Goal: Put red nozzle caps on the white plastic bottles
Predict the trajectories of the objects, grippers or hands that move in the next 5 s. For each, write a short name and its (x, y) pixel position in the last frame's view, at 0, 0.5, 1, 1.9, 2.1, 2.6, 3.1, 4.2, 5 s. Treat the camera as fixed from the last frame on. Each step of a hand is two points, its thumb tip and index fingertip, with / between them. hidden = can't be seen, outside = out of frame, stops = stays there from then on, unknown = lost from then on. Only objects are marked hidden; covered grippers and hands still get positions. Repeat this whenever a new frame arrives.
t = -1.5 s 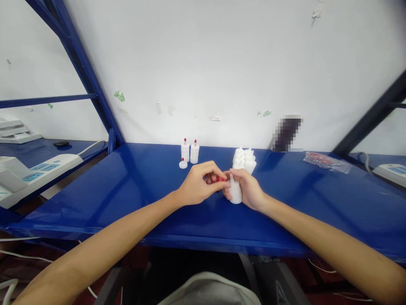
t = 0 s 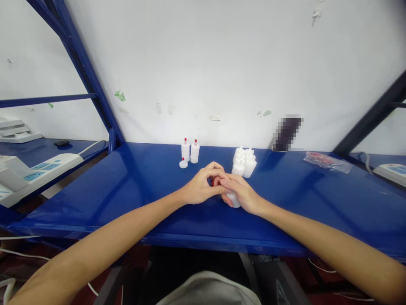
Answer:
stack of white nozzle tops: (233, 198) (239, 190) (232, 195) (226, 205) (223, 201) (224, 206) (220, 211) (231, 193) (231, 198)
white nozzle top: (201, 170) (183, 157) (183, 161) stops
white nozzle top: hidden hidden hidden hidden hidden hidden hidden (228, 187) (215, 178)
small red nozzle cap: (191, 156) (181, 148) (181, 151) (183, 155) stops
small red nozzle cap: hidden hidden hidden hidden (211, 168) (210, 160) (214, 164) (224, 178) (207, 170)
left hand: (232, 190)/(229, 187) (183, 151)/(179, 152) (186, 155)/(187, 151) (211, 177)/(212, 176) (210, 171)/(211, 169) (208, 164)/(210, 160) (212, 168)/(214, 163) (221, 181)/(225, 180) (225, 194)/(226, 193)
right hand: (219, 179)/(218, 189) (219, 182)/(227, 187) (225, 190)/(219, 197) (218, 200)/(218, 205) (219, 210)/(209, 203) (219, 217)/(214, 222) (212, 214)/(208, 221) (223, 189)/(219, 191) (226, 192)/(229, 195)

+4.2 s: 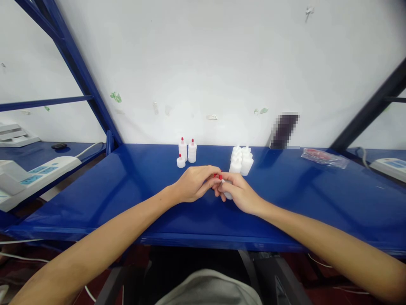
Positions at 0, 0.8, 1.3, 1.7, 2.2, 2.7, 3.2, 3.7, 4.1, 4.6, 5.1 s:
stack of white nozzle tops: (235, 167) (235, 167) (235, 167) (235, 167) (235, 167) (235, 167) (235, 167) (235, 167) (235, 167) (230, 169) (225, 188)
white nozzle top: (225, 186) (211, 177) (202, 172) (181, 155) stops
small red nozzle cap: (220, 177) (203, 169) (192, 164) (187, 159) (182, 155) (179, 152) stops
left hand: (218, 180)/(221, 178) (222, 192)/(223, 191) (199, 165)/(194, 170) (178, 149)/(175, 151) (179, 149)/(180, 147) (211, 179)/(213, 179) (206, 180)/(213, 181) (207, 184)/(211, 184) (208, 184)/(210, 184) (206, 175)/(209, 175) (208, 163)/(213, 160)
right hand: (220, 188)/(216, 190) (223, 191)/(226, 193) (214, 186)/(213, 191) (219, 194)/(215, 193) (251, 151)/(243, 150) (237, 157)/(233, 156) (235, 158)/(230, 158) (234, 153)/(233, 155) (233, 153)/(231, 155) (231, 158)/(229, 159) (218, 180)/(216, 183)

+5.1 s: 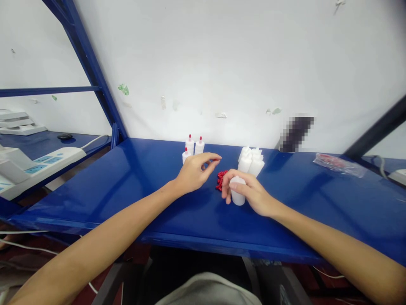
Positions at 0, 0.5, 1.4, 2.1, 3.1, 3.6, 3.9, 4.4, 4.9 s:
white nozzle top: (237, 181) (237, 181) (235, 184) (186, 152) stops
small red nozzle cap: (220, 158) (235, 171) (231, 175) (186, 144) stops
small red nozzle cap: hidden hidden hidden hidden hidden hidden (219, 176) (227, 174) (228, 176)
left hand: (217, 163)/(222, 160) (237, 174)/(234, 173) (234, 177)/(236, 177) (187, 146)/(188, 146) (214, 189)/(213, 189) (215, 188)/(216, 189) (216, 182)/(217, 180) (224, 174)/(223, 174) (225, 178)/(225, 177)
right hand: (228, 181)/(226, 185) (224, 182)/(228, 193) (231, 172)/(232, 193) (227, 191)/(227, 197) (230, 175)/(234, 191) (229, 181)/(232, 194) (224, 183)/(229, 194) (227, 177)/(225, 185) (231, 169)/(231, 189)

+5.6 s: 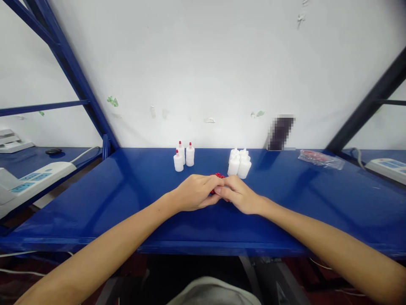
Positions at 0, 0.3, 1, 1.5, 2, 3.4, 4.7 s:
white nozzle top: (212, 174) (208, 170) (178, 154) stops
white nozzle top: hidden hidden hidden hidden hidden (224, 185) (201, 166)
small red nozzle cap: hidden hidden hidden hidden hidden (217, 174) (195, 159)
left hand: (220, 193)/(218, 192) (207, 171)/(205, 174) (178, 146)/(176, 147) (184, 157)/(187, 156) (204, 186)/(210, 185) (216, 175)/(220, 173) (199, 162)/(200, 162)
right hand: (213, 189)/(224, 200) (218, 177)/(217, 192) (215, 185)/(221, 196) (216, 178)/(222, 192) (217, 177)/(222, 193) (216, 174)/(215, 187) (215, 175)/(215, 187)

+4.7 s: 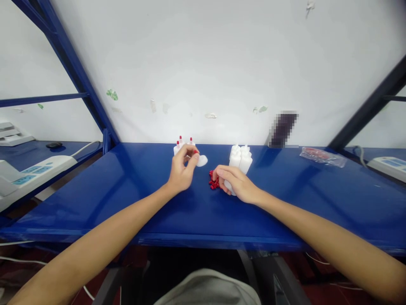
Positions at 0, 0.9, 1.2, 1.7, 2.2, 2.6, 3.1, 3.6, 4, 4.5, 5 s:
stack of white nozzle tops: (230, 186) (226, 185) (226, 185) (230, 182) (234, 178) (231, 180) (231, 180) hidden hidden hidden hidden
white nozzle top: (202, 160) (194, 166) (191, 164) stops
small red nozzle cap: hidden hidden hidden hidden hidden (211, 189) (211, 170) (219, 182) hidden hidden hidden
left hand: (200, 157)/(200, 157) (200, 172)/(200, 169) (198, 172)/(197, 163) (200, 177)/(201, 170) (207, 190)/(214, 190) (210, 191)/(213, 193) (209, 177)/(215, 174) (221, 189)/(222, 187) (222, 195)/(221, 194) stops
right hand: (215, 171)/(215, 182) (217, 179)/(215, 190) (215, 179)/(216, 190) (217, 176)/(220, 190) (228, 163)/(224, 177) (225, 169)/(224, 182) (226, 170)/(225, 183) (219, 181)/(218, 183) (216, 193)/(219, 195) (221, 199)/(226, 201) (222, 195)/(223, 201)

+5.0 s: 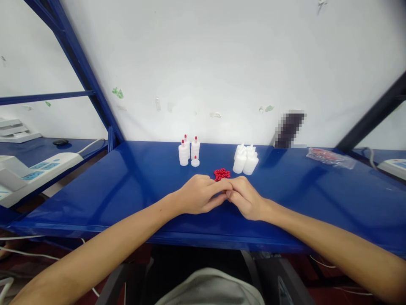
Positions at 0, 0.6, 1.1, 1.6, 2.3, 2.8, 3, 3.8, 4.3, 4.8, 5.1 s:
stack of white nozzle tops: hidden hidden (235, 180) (233, 185) (232, 189) (244, 177) (240, 180) (235, 184) (238, 180) stops
white nozzle top: hidden (209, 159) (196, 152) (197, 157) stops
left hand: (226, 196)/(228, 193) (203, 156)/(201, 159) (193, 153)/(194, 153) (194, 154)/(196, 152) (195, 153)/(198, 151) (209, 176)/(215, 175) (212, 183)/(218, 180) (213, 181)/(212, 180) (210, 175)/(215, 169) (208, 168)/(224, 166) (213, 171)/(223, 172)
right hand: (227, 194)/(229, 201) (220, 174)/(213, 174) (218, 185)/(214, 177) (219, 185)/(218, 190) (218, 192)/(217, 196) (227, 178)/(230, 180) (232, 179)/(230, 183) (226, 172)/(227, 189) (232, 164)/(229, 177) stops

